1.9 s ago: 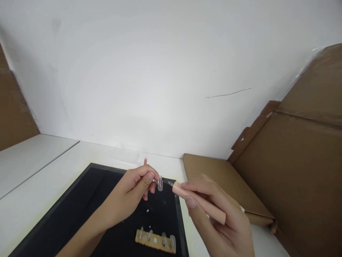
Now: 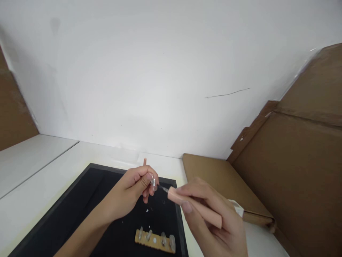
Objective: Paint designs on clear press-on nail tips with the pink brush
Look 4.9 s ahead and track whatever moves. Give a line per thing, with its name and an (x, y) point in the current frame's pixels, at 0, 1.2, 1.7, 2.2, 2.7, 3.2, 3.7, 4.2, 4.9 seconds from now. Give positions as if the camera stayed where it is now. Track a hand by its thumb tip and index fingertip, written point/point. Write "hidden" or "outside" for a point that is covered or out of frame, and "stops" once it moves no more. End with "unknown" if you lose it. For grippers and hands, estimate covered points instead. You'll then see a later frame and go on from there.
clear nail tip on metal stand: (154, 183) (153, 185) (155, 188) (157, 189) (158, 188) (159, 189) (160, 189) (161, 188) (162, 187)
left hand: (160, 168)/(155, 189) (161, 173)/(158, 193) (160, 173)/(158, 193) (156, 175)/(158, 194) stops

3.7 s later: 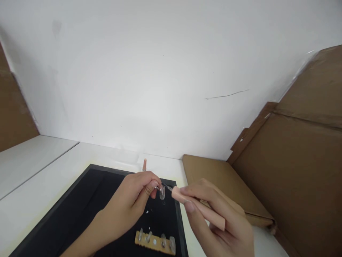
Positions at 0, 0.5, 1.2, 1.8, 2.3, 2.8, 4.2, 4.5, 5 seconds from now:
pink nail brush: (196, 206) (198, 212) (195, 208) (196, 205) (196, 210) (198, 208) (192, 207) (192, 202) (192, 213)
clear nail tip on metal stand: (162, 191) (163, 190) (164, 189) (164, 187) (164, 184) (162, 185) (160, 185) stops
left hand: (157, 178)/(158, 196) (156, 177)/(160, 195) (158, 177)/(158, 195) (157, 176)/(157, 193) (156, 175)/(158, 191) stops
right hand: (187, 197)/(180, 199) (187, 198)/(181, 204) (186, 196)/(180, 204) (186, 195)/(180, 198) (186, 195)/(180, 203) (187, 195)/(182, 201) (183, 196)/(178, 205) (183, 196)/(178, 199) (183, 198)/(178, 209)

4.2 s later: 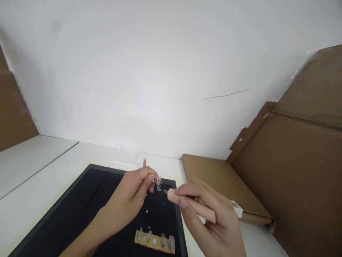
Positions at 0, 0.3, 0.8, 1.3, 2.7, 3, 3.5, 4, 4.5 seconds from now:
pink nail brush: (190, 204) (189, 199) (190, 210) (194, 205) (189, 208) (199, 198) (273, 252) outside outside
clear nail tip on metal stand: (159, 183) (158, 185) (157, 185) (157, 185) (161, 183) (160, 182) (161, 190) (154, 236) outside
left hand: (154, 172)/(157, 188) (154, 172)/(156, 188) (154, 173)/(156, 189) (153, 173)/(155, 189) (153, 173)/(159, 181) (151, 175)/(157, 183) (160, 199)/(156, 195) (168, 252)/(163, 246) outside
right hand: (181, 193)/(176, 202) (181, 193)/(176, 196) (181, 196)/(176, 206) (184, 192)/(178, 199) (184, 196)/(172, 197) (190, 188)/(182, 189) (243, 222)/(237, 227) outside (300, 231)/(299, 244)

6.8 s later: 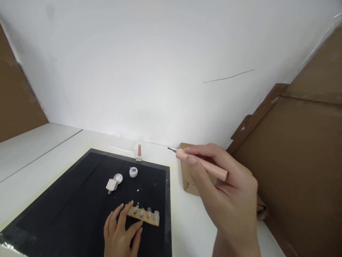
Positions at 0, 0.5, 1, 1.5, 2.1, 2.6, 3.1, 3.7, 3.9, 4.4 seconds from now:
pink nail brush: (199, 163) (195, 161) (184, 149) (172, 148) (167, 150) (166, 149) (166, 143) (124, 125) (119, 127) (120, 130)
clear nail tip on metal stand: (149, 213) (149, 213) (149, 213) (150, 216) (151, 220) (139, 223) (145, 155) (142, 157) (142, 156) (140, 154)
left hand: (134, 221)/(141, 221) (132, 224)/(142, 220) (139, 232)/(144, 216) (139, 221)/(146, 212) (139, 223)/(146, 217) (129, 221)/(138, 221) (131, 149)/(138, 152) (116, 137)/(117, 146) (115, 135)/(114, 146) (114, 133)/(111, 140)
right hand: (189, 154)/(183, 157) (186, 151)/(180, 155) (178, 144)/(175, 150) (168, 144)/(165, 149) (162, 145)/(160, 150) (161, 143)/(158, 149) (162, 136)/(154, 140) (125, 120)/(121, 123) (117, 124)/(117, 126) (118, 130)/(114, 126)

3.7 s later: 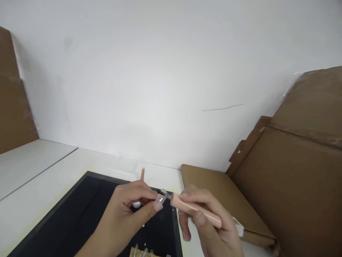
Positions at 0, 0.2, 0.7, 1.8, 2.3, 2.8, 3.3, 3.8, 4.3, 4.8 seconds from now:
pink nail brush: (192, 209) (182, 206) (178, 205) (175, 204) (177, 205) (178, 205) (179, 205) (188, 202) (180, 201) (180, 199)
left hand: (160, 199)/(162, 210) (157, 197)/(156, 209) (158, 195)/(158, 206) (158, 197)/(161, 203) (159, 200)/(163, 205) (159, 201)/(165, 203) (159, 201)/(164, 204) (157, 198)/(161, 204) (155, 192)/(162, 197) (157, 192)/(160, 199)
right hand: (198, 210)/(181, 199) (184, 207)/(171, 196) (176, 205)/(168, 197) (179, 212)/(165, 204) (179, 213)/(164, 207) (180, 212)/(168, 198) (184, 210)/(169, 205) (186, 206)/(180, 190) (176, 197)/(167, 191) (176, 196)/(169, 190)

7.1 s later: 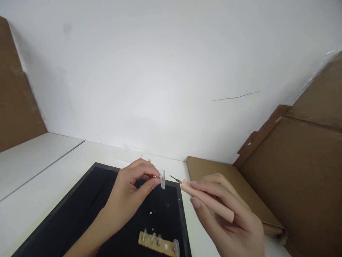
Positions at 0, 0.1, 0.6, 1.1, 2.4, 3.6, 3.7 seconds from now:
pink nail brush: (205, 199) (204, 198) (203, 207) (204, 205) (204, 210) (200, 211) (200, 214)
clear nail tip on metal stand: (162, 179) (163, 180) (162, 179) (165, 180) (168, 182) stops
left hand: (157, 177)/(161, 180) (157, 177)/(161, 180) (158, 176)/(162, 179) (159, 175)/(162, 182) (160, 179)/(165, 186) (162, 181)/(165, 186) (162, 180)/(166, 183)
right hand: (195, 193)/(190, 187) (192, 195)/(186, 187) (191, 202)/(182, 195) (193, 200)/(184, 191) (192, 202)/(183, 194) (188, 204)/(179, 197) (190, 207)/(180, 204)

